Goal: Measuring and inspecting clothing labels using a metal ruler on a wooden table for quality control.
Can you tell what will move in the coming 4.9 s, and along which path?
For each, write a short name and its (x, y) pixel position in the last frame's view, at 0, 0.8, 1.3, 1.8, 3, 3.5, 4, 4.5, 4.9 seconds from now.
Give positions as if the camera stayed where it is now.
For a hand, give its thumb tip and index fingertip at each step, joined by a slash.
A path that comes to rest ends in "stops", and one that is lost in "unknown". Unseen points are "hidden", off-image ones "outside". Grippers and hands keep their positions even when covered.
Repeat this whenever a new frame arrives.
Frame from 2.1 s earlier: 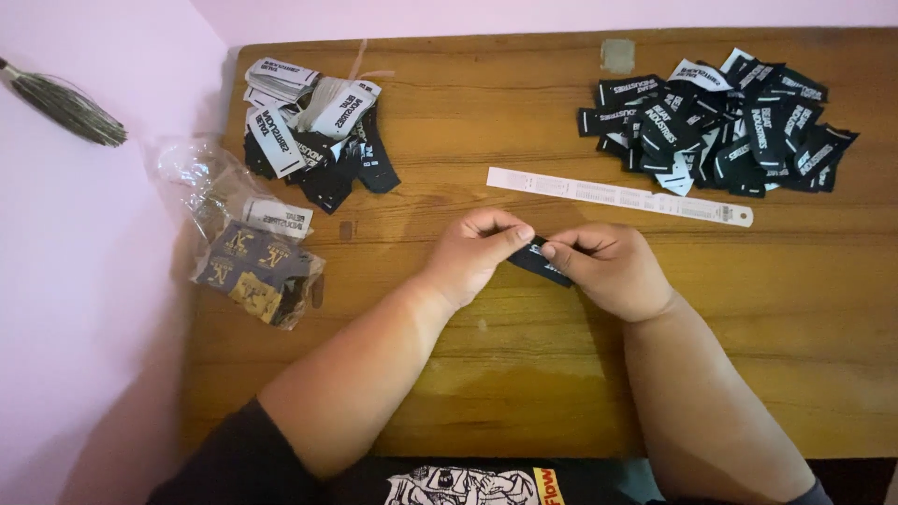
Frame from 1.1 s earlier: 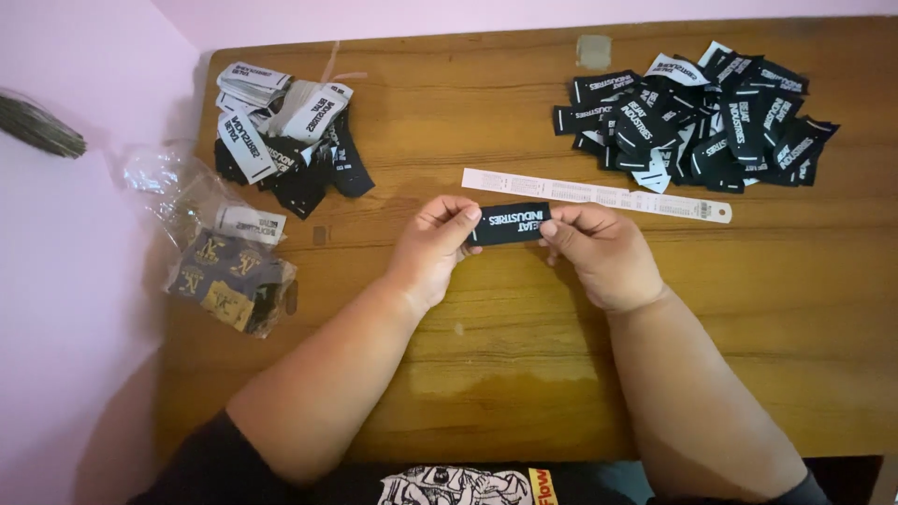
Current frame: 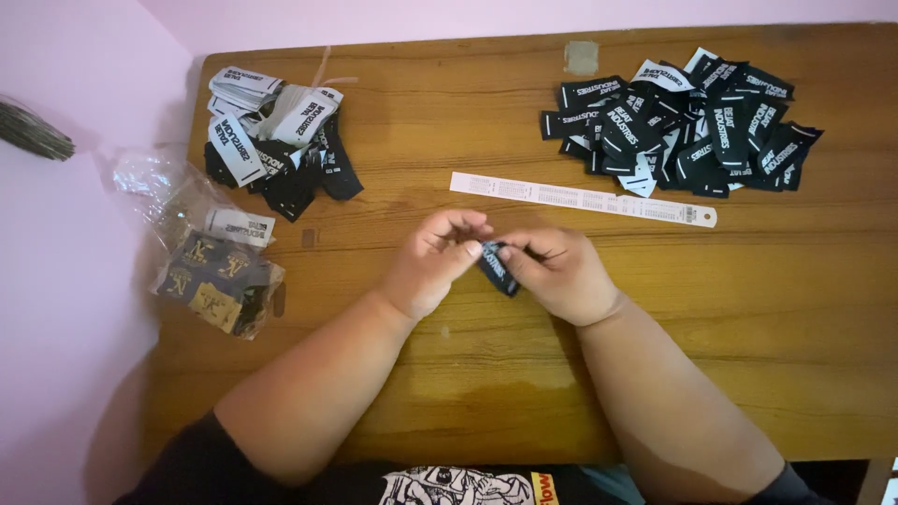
black clothing label with white lettering: (497, 267) (483, 235) (625, 145) stops
metal ruler: (584, 199) (584, 199) (584, 199) (579, 205) (577, 246) (573, 249) (573, 244) (582, 231) (679, 189)
left hand: (487, 247)/(488, 224) (456, 211)/(455, 220) (475, 229)/(473, 238) (366, 187)/(354, 179) (366, 179)/(353, 188) (325, 176)/(297, 144) (289, 189)/(272, 160) (278, 179)/(280, 187) (298, 159)/(309, 172)
right hand: (500, 254)/(493, 251) (522, 229)/(516, 224) (660, 158)/(692, 155) (575, 222)/(578, 197) (571, 256)/(565, 240) (573, 267)/(571, 230) (561, 253)/(563, 233) (572, 240)/(569, 221) (682, 209)/(682, 204)

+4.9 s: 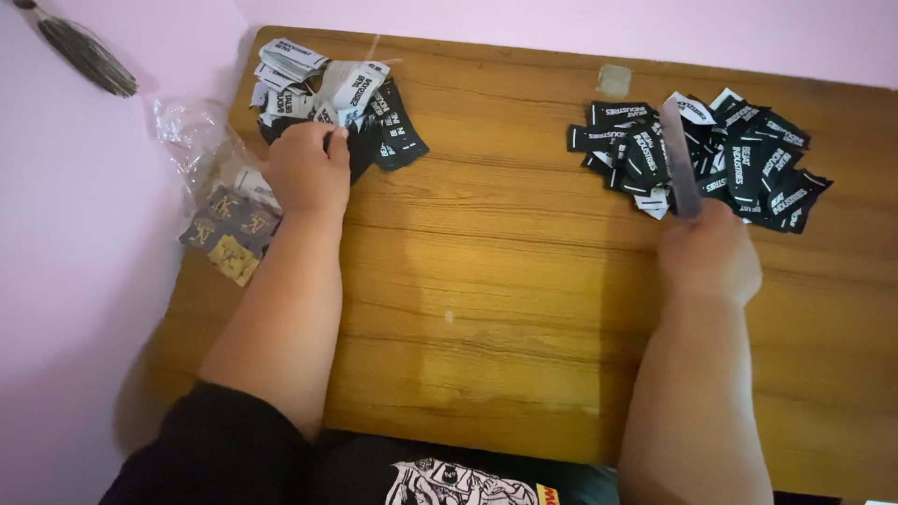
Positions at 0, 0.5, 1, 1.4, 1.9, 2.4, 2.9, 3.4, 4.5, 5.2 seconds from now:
metal ruler: (689, 210) (673, 199) (587, 232) (581, 229) (543, 220) (635, 251) (657, 251) (660, 244) (654, 234) (648, 241)
black clothing label with white lettering: hidden hidden (402, 138) (468, 188) (455, 181) (519, 232) (518, 242) (531, 226) (536, 226) (508, 246)
left hand: (335, 129)/(342, 144) (311, 115)/(312, 123) (404, 155)/(381, 128) (458, 187)/(462, 182) (442, 182)/(433, 179) (497, 229)/(490, 222) (499, 226)/(499, 222) (504, 219)/(501, 213) (509, 229)/(511, 221) (496, 222)/(492, 237)
right hand: (689, 229)/(690, 226) (684, 218)/(670, 217) (562, 238)/(583, 224) (560, 236)/(581, 223) (514, 298)/(527, 296) (569, 239)/(554, 216) (547, 239)/(559, 204) (559, 231)/(564, 191) (563, 226)/(561, 202) (554, 245)/(575, 188)

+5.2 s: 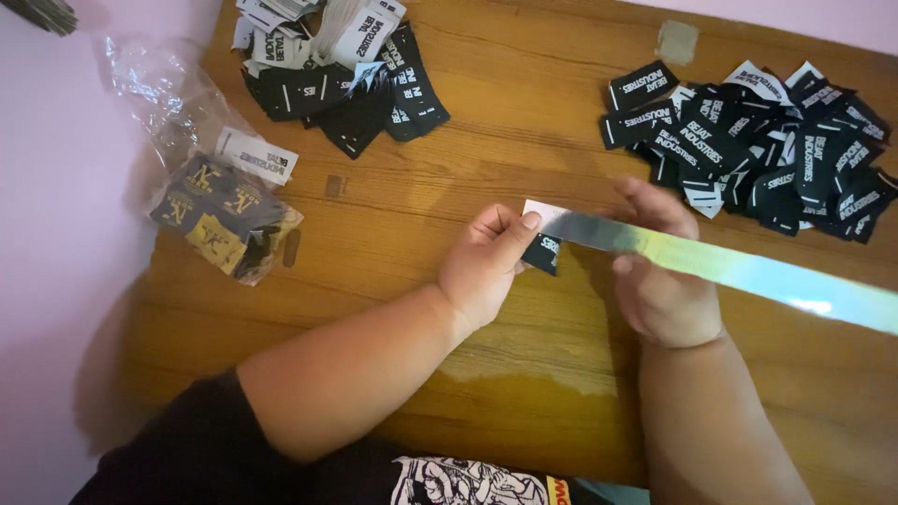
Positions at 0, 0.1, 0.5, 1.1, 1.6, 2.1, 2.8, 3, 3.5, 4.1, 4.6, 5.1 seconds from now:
metal ruler: (718, 265) (717, 279) (734, 246) (722, 246) (697, 251) (695, 246) (713, 251) (711, 250) (717, 251) (716, 250) (716, 249) (734, 233)
black clothing label with white lettering: (542, 250) (542, 242) (540, 223) (559, 231) (564, 235) (559, 233) (568, 235) (566, 234) (570, 235) (569, 235) (569, 236) (592, 269)
left hand: (530, 221)/(523, 237) (535, 211)/(528, 227) (524, 205)/(523, 215) (536, 224)/(545, 206) (541, 231)/(541, 216) (531, 221)/(525, 208) (530, 218)/(524, 199) (529, 219)/(520, 201) (531, 220)/(524, 201) (530, 221)/(521, 201) (530, 221)/(521, 200) (565, 267)/(569, 228)
right hand: (603, 261)/(638, 195) (597, 266)/(620, 232) (675, 229)/(678, 189) (629, 219)/(614, 206) (625, 234)/(584, 209) (612, 233)/(594, 225) (610, 230)/(619, 230) (605, 236)/(612, 232) (612, 230)/(620, 219) (610, 229)/(621, 218) (612, 231)/(621, 220) (609, 277)/(606, 245)

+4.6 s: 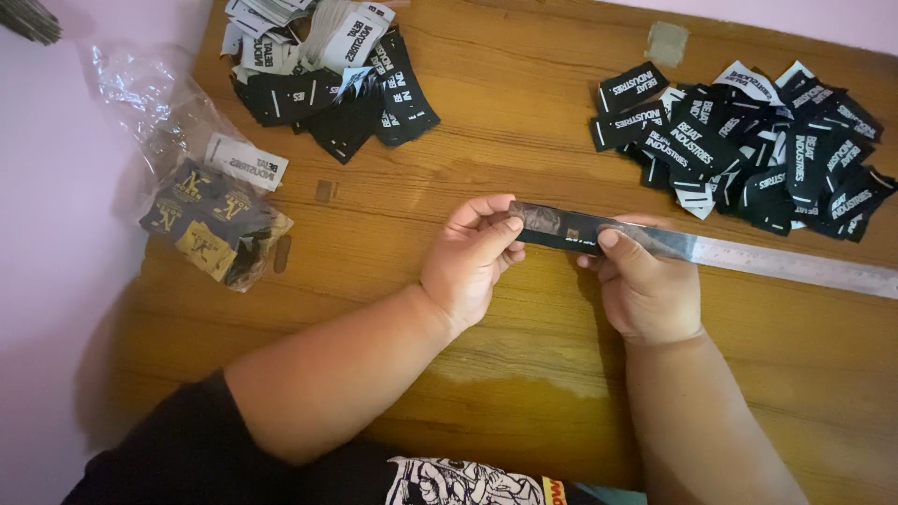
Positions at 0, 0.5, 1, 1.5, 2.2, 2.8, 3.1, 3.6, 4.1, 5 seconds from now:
metal ruler: (704, 251) (722, 234) (720, 249) (730, 252) (729, 254) (725, 275) (725, 271) (727, 265) (731, 268) (722, 250)
black clothing label with white lettering: (558, 238) (582, 272) (552, 262) (545, 253) (546, 259) (545, 269) (543, 266) (546, 265) (551, 280) (571, 258)
left hand: (519, 224)/(511, 203) (553, 271)/(558, 231) (543, 245)/(548, 235) (542, 239)/(544, 221) (549, 248)/(552, 227) (542, 248)/(550, 228) (542, 246)/(550, 225) (546, 248)/(554, 227) (555, 267)/(558, 249) (557, 254)/(543, 244)
right hand: (600, 233)/(610, 222) (599, 280)/(595, 248) (613, 246)/(616, 219) (641, 252)/(647, 223) (636, 253)/(641, 231) (575, 251)/(574, 225) (577, 249)/(577, 232) (579, 254)/(578, 237) (563, 261)/(562, 238) (595, 250)/(619, 222)

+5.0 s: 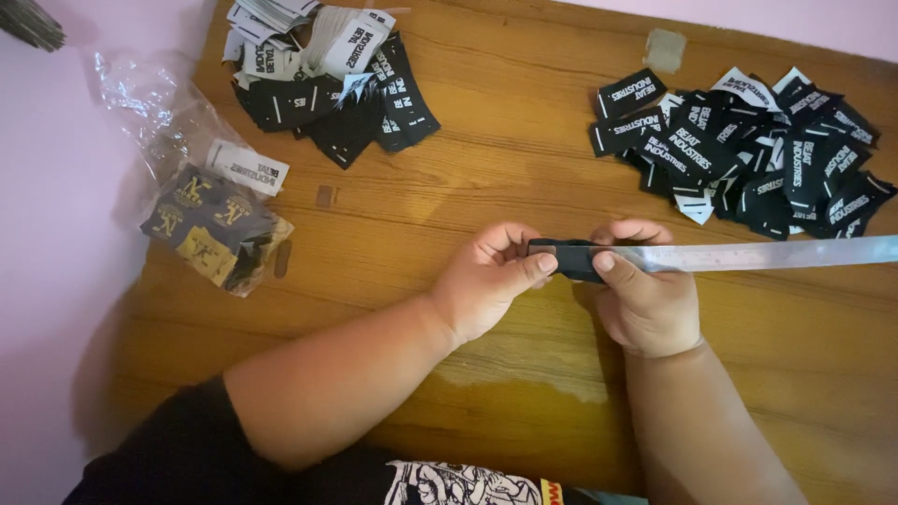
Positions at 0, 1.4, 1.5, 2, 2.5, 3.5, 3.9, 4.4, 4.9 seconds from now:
metal ruler: (721, 257) (723, 252) (721, 251) (710, 223) (733, 252) (723, 270) stops
black clothing label with white lettering: (571, 264) (571, 260) (570, 261) (558, 266) (535, 264) (542, 268) stops
left hand: (557, 260)/(544, 250) (541, 247)/(539, 241) (541, 248)/(536, 240) (552, 268)/(560, 243) (543, 246)/(540, 224) (540, 253)/(543, 216) (537, 245)/(543, 222) (539, 245)/(544, 224) (536, 248)/(531, 229)
right hand: (595, 256)/(619, 229) (604, 246)/(609, 239) (602, 248)/(608, 240) (572, 282)/(572, 237) (616, 239)/(624, 218) (606, 244)/(619, 228) stops

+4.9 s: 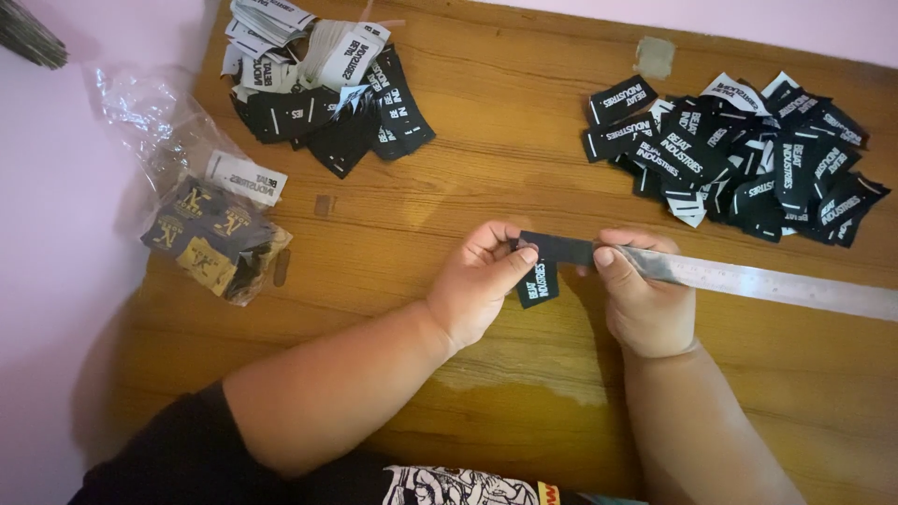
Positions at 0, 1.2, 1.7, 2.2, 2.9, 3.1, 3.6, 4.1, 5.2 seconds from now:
metal ruler: (714, 276) (694, 268) (708, 278) (708, 268) (706, 263) (702, 260) (686, 251) (667, 268) (667, 268)
black clothing label with white lettering: (536, 278) (540, 262) (556, 257) (561, 256) (561, 255) (561, 256) (567, 255) (538, 295) (551, 266)
left hand: (532, 253)/(526, 235) (524, 246)/(501, 233) (521, 243)/(505, 231) (524, 246)/(515, 220) (524, 249)/(518, 218) (525, 249)/(521, 219) (529, 254)/(516, 236) (546, 281)/(542, 266) (516, 238)/(514, 234)
right hand: (595, 250)/(607, 233) (566, 266)/(565, 241) (600, 259)/(599, 242) (608, 254)/(600, 238) (608, 245)/(606, 237) (610, 244)/(609, 238) (675, 217)/(632, 240) (548, 290)/(546, 268) (573, 270)/(578, 262)

